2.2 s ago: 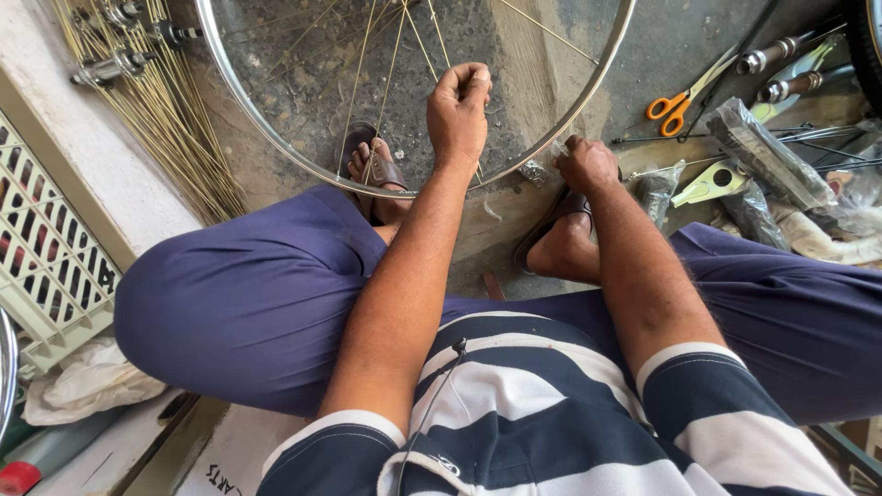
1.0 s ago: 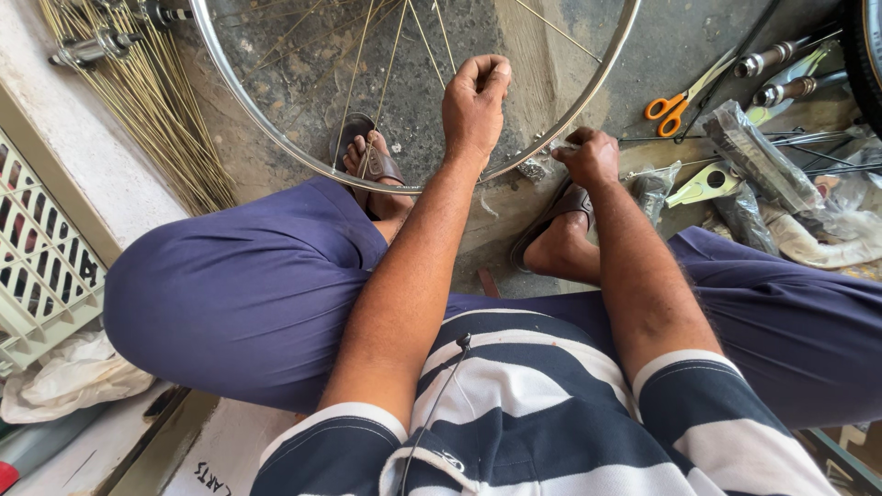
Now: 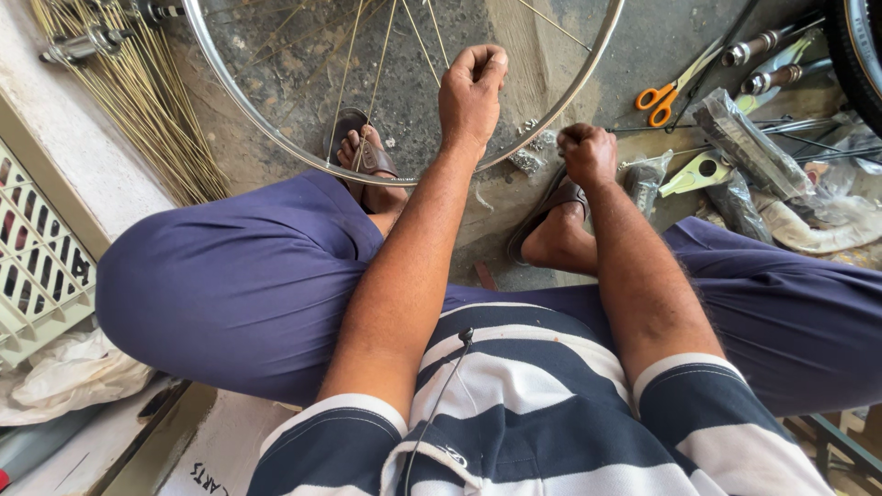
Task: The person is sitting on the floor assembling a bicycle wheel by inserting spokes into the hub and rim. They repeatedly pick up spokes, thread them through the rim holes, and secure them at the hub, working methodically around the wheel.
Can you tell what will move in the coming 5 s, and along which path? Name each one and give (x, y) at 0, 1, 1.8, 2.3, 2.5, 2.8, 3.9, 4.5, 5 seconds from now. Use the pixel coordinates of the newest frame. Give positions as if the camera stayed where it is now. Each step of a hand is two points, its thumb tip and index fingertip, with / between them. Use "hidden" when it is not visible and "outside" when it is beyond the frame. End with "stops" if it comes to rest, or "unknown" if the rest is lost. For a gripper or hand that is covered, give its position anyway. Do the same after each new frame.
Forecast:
spoked bicycle wheel with silver rim: (404, 58) (403, 61) (404, 59) (403, 56) (397, 51) (403, 39) (376, 25) stops
small clear plastic bag: (540, 150) (540, 151) (541, 149) (543, 149) (546, 148) (629, 82) (646, 65) stops
left hand: (503, 54)/(507, 58) (501, 54)/(504, 59) (499, 57)/(502, 62) (500, 60)/(503, 64) (501, 61)/(503, 64) (446, 46)/(444, 48) (518, 103)/(514, 112) (533, 92)/(527, 100) (534, 86)/(527, 97)
right hand: (562, 136)/(563, 135) (565, 132)/(568, 137) (567, 142)/(562, 130) (573, 147)/(571, 132) (576, 156)/(574, 133) (625, 116)/(634, 110) (576, 120)/(577, 119) (593, 110)/(604, 111) (557, 122)/(559, 115)

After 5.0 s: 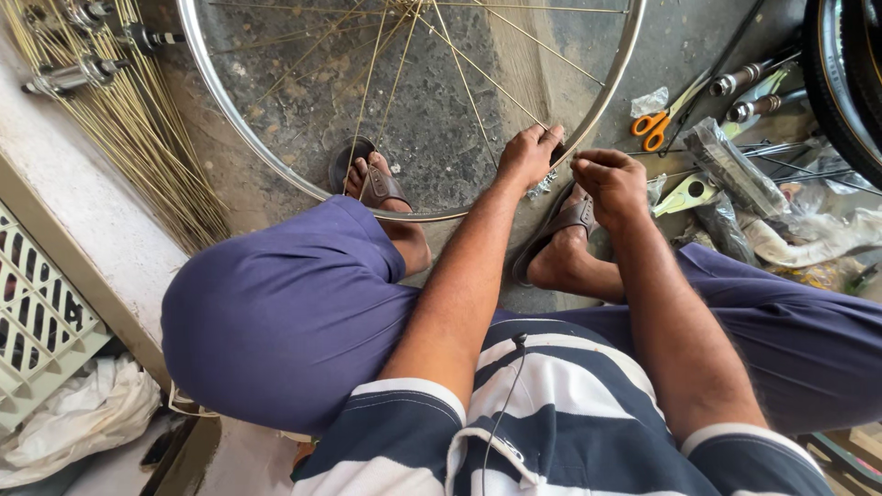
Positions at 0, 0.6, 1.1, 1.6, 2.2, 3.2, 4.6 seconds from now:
right hand: (584, 161)/(585, 155) (568, 156)/(586, 152) (564, 156)/(580, 152) (563, 157)/(566, 150) (567, 157)/(574, 151) (565, 155)/(572, 145) (581, 149)/(582, 147)

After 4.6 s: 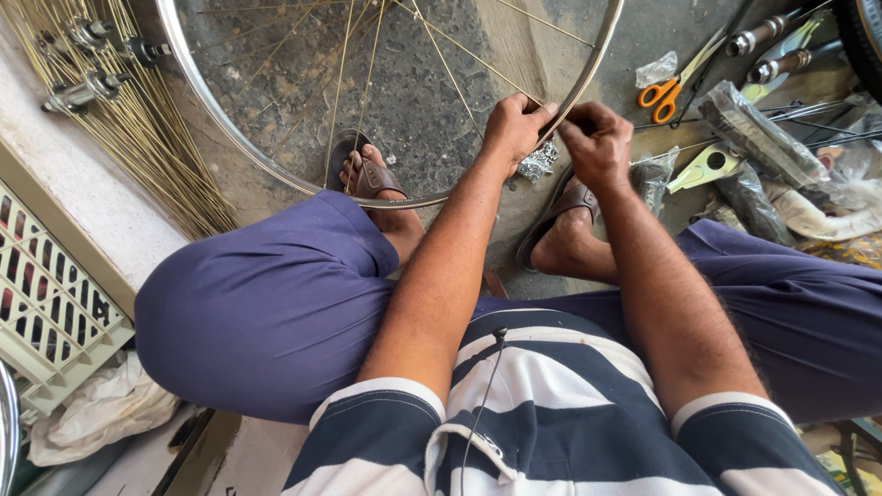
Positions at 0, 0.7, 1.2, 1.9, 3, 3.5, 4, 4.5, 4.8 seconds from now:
left hand: (553, 106)/(548, 115) (552, 106)/(546, 114) (551, 104)/(546, 113) (545, 96)/(544, 110) (550, 98)/(548, 106) (553, 106)/(548, 111) (553, 103)/(541, 106) (557, 99)/(537, 115) (542, 87)/(533, 90)
right hand: (565, 121)/(567, 119) (574, 145)/(575, 133) (554, 146)/(554, 133) (572, 121)/(571, 115) (559, 120)/(565, 111) (553, 123)/(557, 113) stops

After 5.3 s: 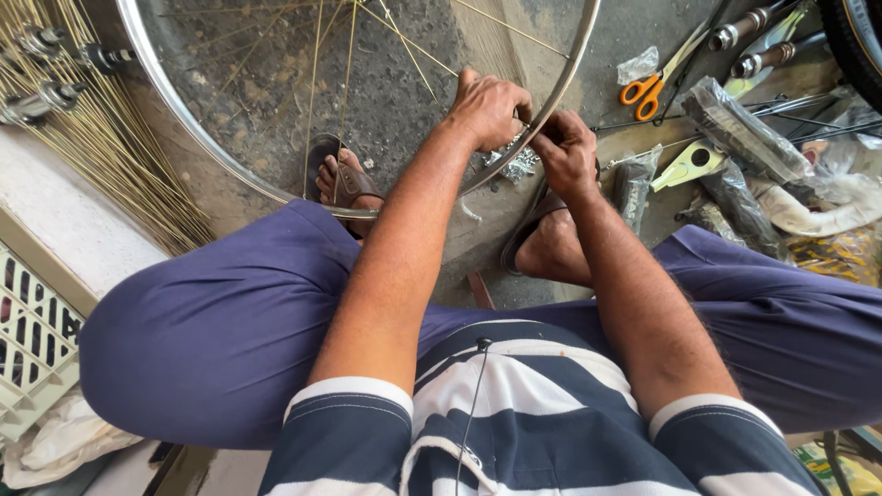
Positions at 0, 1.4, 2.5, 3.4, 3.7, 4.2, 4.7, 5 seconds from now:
spoked bicycle wheel with silver rim: (358, 66) (355, 69) (351, 60) (368, 102) (374, 102) (370, 101) (357, 73) (361, 80)
left hand: (511, 129)/(524, 126) (534, 111)/(519, 124) (483, 90)/(435, 82) (504, 126)/(494, 122) (505, 124)/(495, 120) (503, 116)/(494, 116) (506, 135)/(519, 107) (512, 132)/(526, 105)
right hand: (529, 134)/(537, 125) (540, 151)/(542, 151) (531, 146)/(532, 141) (513, 150)/(528, 140) (513, 152)/(527, 142) (515, 146)/(521, 137) (521, 146)/(524, 138) (523, 145)/(528, 135)

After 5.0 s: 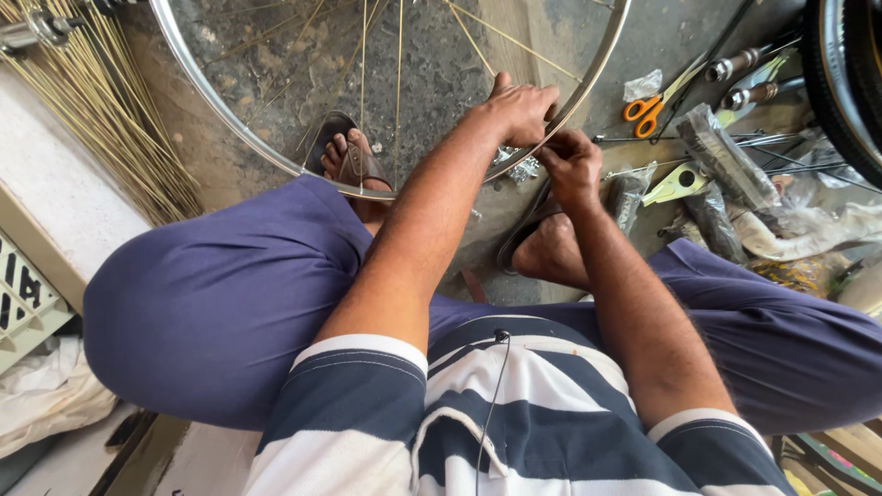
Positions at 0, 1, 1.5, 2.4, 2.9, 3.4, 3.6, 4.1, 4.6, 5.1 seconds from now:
spoked bicycle wheel with silver rim: (390, 61) (390, 68) (388, 61) outside (406, 1) (404, 1) outside outside stops
left hand: (531, 136)/(547, 112) (530, 128)/(544, 114) (550, 143)/(546, 117) (558, 150)/(561, 125) (544, 140)/(555, 125) (540, 81)/(540, 75) (453, 23)/outside outside outside outside
right hand: (539, 149)/(545, 141) (539, 148)/(544, 142) (536, 149)/(542, 141) (544, 160)/(551, 153) (549, 159)/(547, 144) (541, 144)/(546, 137) (513, 140)/(522, 138) (496, 152)/(488, 161) (498, 153)/(495, 155) (505, 150)/(505, 155)

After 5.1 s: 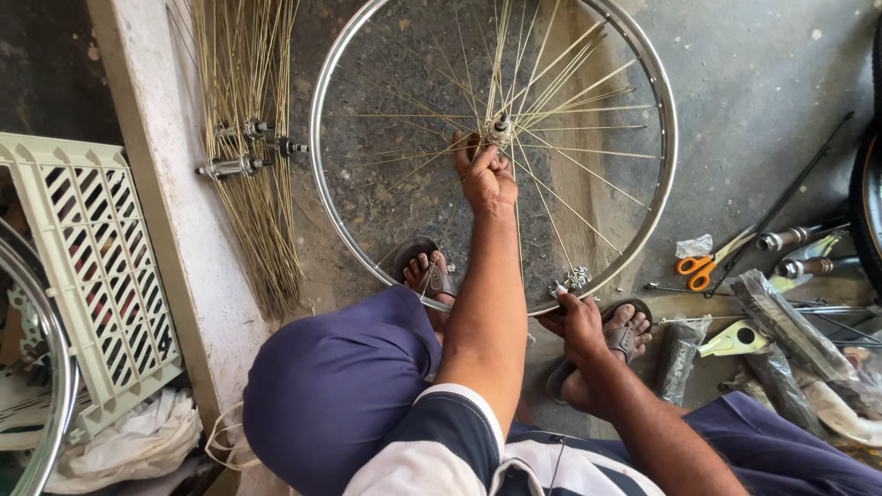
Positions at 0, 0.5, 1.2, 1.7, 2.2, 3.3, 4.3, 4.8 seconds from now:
spoked bicycle wheel with silver rim: (493, 142) (492, 146) (505, 194) (472, 214) (471, 216) (477, 217) (464, 224) (462, 225)
left hand: (491, 149)/(455, 132) (484, 183)/(470, 179) (553, 292)/(535, 279) (587, 287)/(577, 283) (595, 281)/(587, 278) (595, 282)/(584, 277) (590, 277)/(580, 273) (596, 286)/(594, 281)
right hand: (563, 294)/(562, 297) (570, 287)/(571, 284) (606, 297)/(603, 291) (611, 308)/(610, 300) (595, 300)/(596, 293) (592, 312)/(595, 299) (599, 298)/(617, 296) (598, 299)/(601, 292)

